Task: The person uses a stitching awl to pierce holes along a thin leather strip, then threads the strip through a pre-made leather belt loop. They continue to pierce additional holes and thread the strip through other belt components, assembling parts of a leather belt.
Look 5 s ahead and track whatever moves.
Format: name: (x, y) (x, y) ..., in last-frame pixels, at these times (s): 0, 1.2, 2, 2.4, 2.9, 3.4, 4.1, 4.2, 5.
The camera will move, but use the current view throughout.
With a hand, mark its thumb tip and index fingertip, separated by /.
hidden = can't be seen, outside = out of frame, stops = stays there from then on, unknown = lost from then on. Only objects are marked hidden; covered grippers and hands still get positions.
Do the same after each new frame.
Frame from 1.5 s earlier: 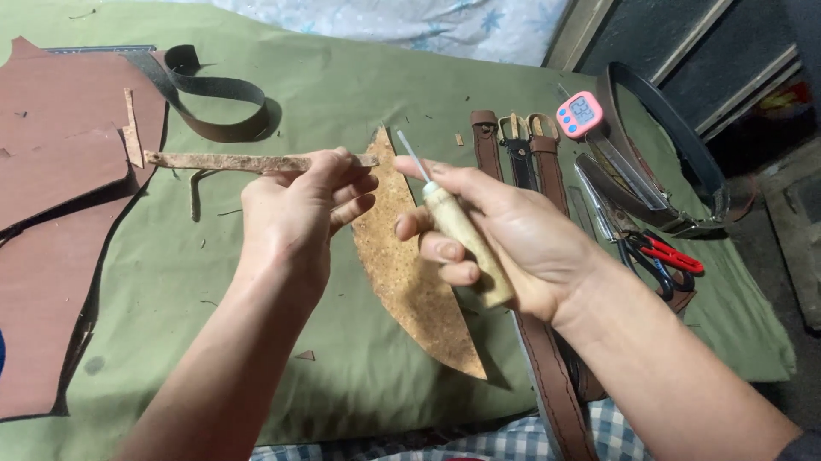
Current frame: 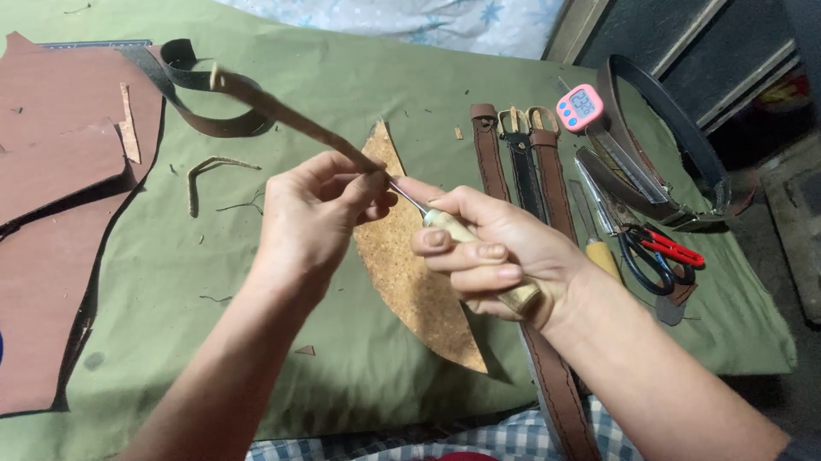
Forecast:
awl with pale wooden handle: (459, 237) (447, 265) (438, 243) (428, 237) (428, 234) (440, 229) (440, 240) stops
long thin tan leather strip: (301, 124) (301, 140) (367, 180) (348, 183) (360, 177) (326, 247) (321, 266) (317, 265) (328, 283)
left hand: (385, 172)/(388, 174) (383, 184)/(394, 191) (373, 182)/(380, 193) (372, 174)/(374, 175) (365, 172)/(365, 184) (377, 145)/(389, 174) (374, 184)/(385, 183) (377, 184)/(382, 185) (376, 186)/(373, 192)
right hand: (434, 210)/(387, 179) (411, 223)/(390, 185) (409, 209)/(419, 146) (400, 243)/(416, 219) (424, 199)/(399, 224) (418, 227)/(431, 235) (415, 242)/(438, 269) (415, 241)/(445, 267) (434, 209)/(417, 233)

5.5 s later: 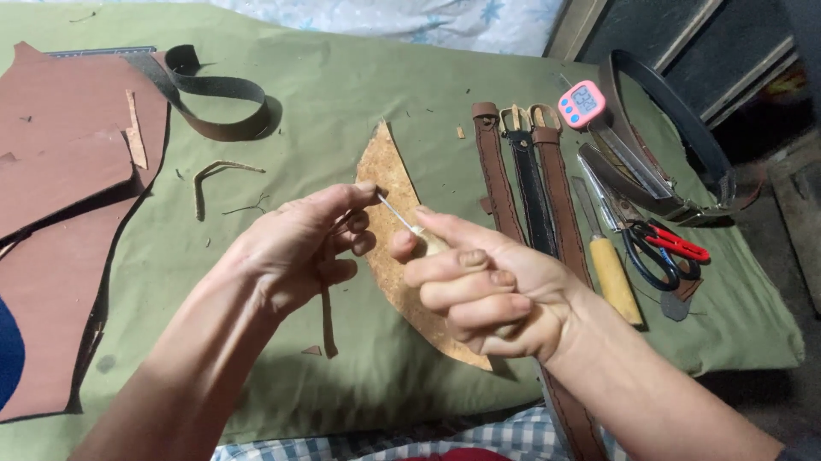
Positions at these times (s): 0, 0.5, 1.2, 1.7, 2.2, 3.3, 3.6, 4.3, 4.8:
awl with pale wooden handle: (432, 246) (433, 227) (442, 251) (454, 261) (458, 267) (437, 257) (450, 280) (622, 212) hidden
long thin tan leather strip: (325, 289) (317, 269) (325, 296) (337, 273) (310, 277) (300, 281) (301, 277) (313, 259) (356, 218)
left hand: (374, 192)/(364, 201) (367, 177)/(377, 173) (394, 206)/(394, 215) (404, 185)/(419, 192) (403, 196)/(391, 208) (391, 197)/(381, 208) (395, 194)/(380, 209) (337, 202)/(370, 205) (414, 176)/(389, 145)
right hand: (424, 213)/(414, 240) (400, 225)/(427, 255) (413, 237)/(408, 283) (434, 223)/(413, 265) (429, 229)/(418, 274) (417, 249)/(417, 286) (427, 248)/(413, 292) (620, 218)/(627, 212) (538, 148)/(532, 151)

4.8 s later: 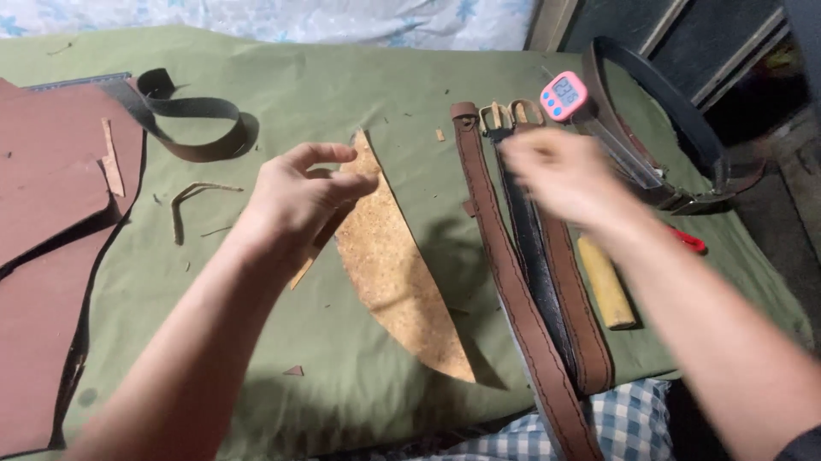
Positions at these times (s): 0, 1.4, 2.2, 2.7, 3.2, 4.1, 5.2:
long thin tan leather strip: (326, 233) (334, 184) (332, 201) (342, 190) (276, 205) (272, 226) (297, 236)
brown stitched belt with loop, no buckle: (532, 327) (532, 327) (532, 327) (532, 327) (532, 327) (504, 320) (443, 360)
left hand: (380, 187)/(356, 156) (357, 186)/(355, 185) (302, 210)/(315, 199) (319, 204)/(328, 211) (270, 223)/(277, 226) (263, 242)/(268, 245) (291, 256)/(291, 255)
right hand: (510, 148)/(507, 151) (390, 163)/(389, 171) (388, 211)/(383, 233) (410, 209)/(403, 234) (479, 209)/(488, 194) (475, 217)/(497, 186) (430, 246)/(419, 238)

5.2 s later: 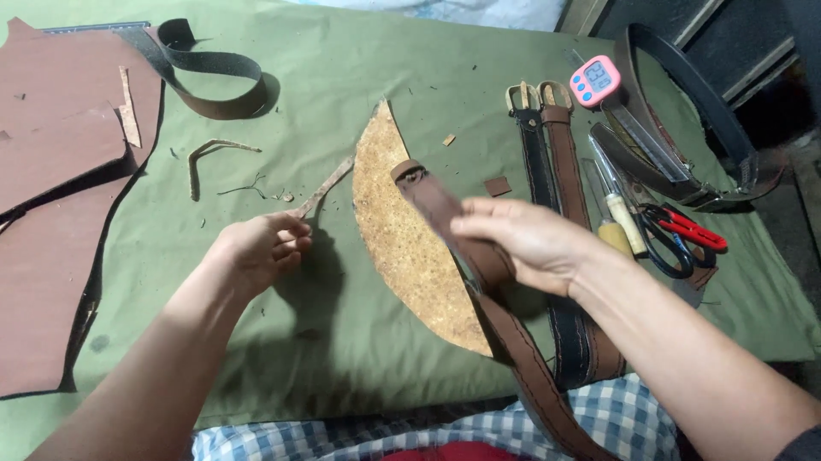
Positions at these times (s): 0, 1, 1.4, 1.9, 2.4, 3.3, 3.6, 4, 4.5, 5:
brown stitched belt with loop, no buckle: (500, 314) (498, 285) (488, 285) (477, 300) (467, 305) (477, 306) (470, 300) (472, 294) stops
left hand: (304, 223)/(303, 222) (422, 210)/(421, 194) (405, 167)/(404, 168) (404, 41)/(394, 4) (409, 71)/(421, 17) (396, 106)/(411, 92) (352, 66)/(403, 44) (349, 81)/(397, 65) (348, 92)/(391, 76) (349, 98)/(382, 103)
right hand: (452, 219)/(440, 212) (433, 133)/(436, 174) (450, 125)/(436, 114) (414, 101)/(381, 90) (411, 116)/(389, 115) (408, 137)/(379, 145) (421, 129)/(414, 70) (421, 137)/(403, 75) (419, 146)/(401, 85) (444, 140)/(425, 130)

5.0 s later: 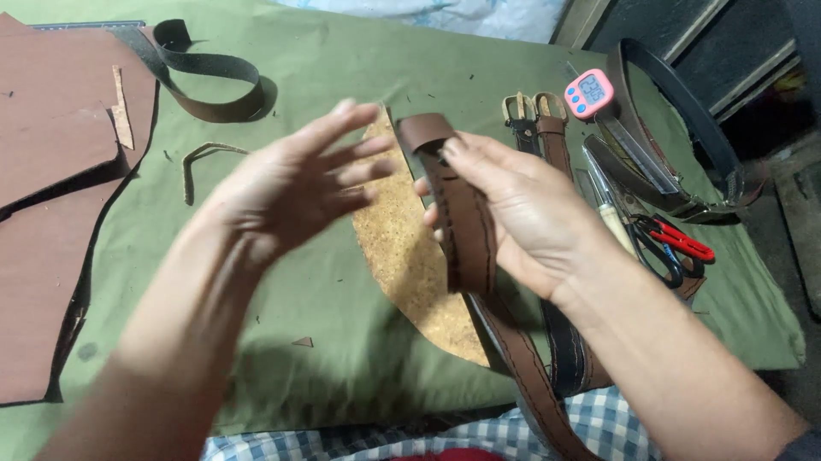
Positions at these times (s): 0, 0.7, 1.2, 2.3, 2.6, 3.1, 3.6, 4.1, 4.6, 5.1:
long thin tan leather strip: hidden (327, 193) (327, 98) (246, 111) (247, 120) (254, 122) (266, 164) (277, 165) (284, 186) (282, 176)
left hand: (353, 108)/(383, 113) (309, 202)/(322, 195) (322, 112)/(345, 97) (328, 111)/(343, 148) (333, 122)/(330, 155) (338, 131)/(333, 155) (360, 144)/(370, 164) (370, 149)/(385, 163) (378, 160)/(386, 169) (375, 151)/(387, 155)
right hand: (448, 152)/(427, 141) (470, 150)/(451, 130) (457, 139)/(461, 90) (457, 151)/(444, 98) (459, 164)/(437, 112) (455, 168)/(439, 100) (451, 173)/(427, 111) (449, 176)/(418, 128) (454, 170)/(436, 121) (452, 173)/(438, 118)

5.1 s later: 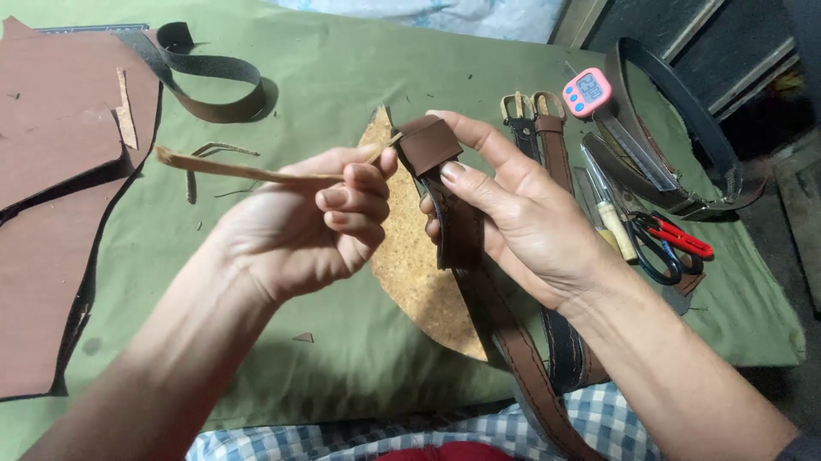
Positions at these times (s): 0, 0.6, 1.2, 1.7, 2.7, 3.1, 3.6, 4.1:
long thin tan leather strip: (282, 178) (283, 184) (289, 180) (316, 180) (341, 137) (318, 124) (328, 131) (319, 170)
left hand: (373, 154)/(385, 157) (365, 156)/(364, 171) (352, 176)/(353, 175) (370, 173)/(376, 176) (357, 154)/(377, 158) (324, 133)/(343, 134) (330, 129)/(348, 148) (334, 166)/(354, 166)
right hand: (448, 175)/(435, 121) (442, 183)/(429, 132) (438, 192)/(425, 135) (449, 188)/(435, 139) (459, 179)/(443, 143) (463, 177)/(450, 146) (450, 193)/(433, 156) (446, 200)/(441, 158)

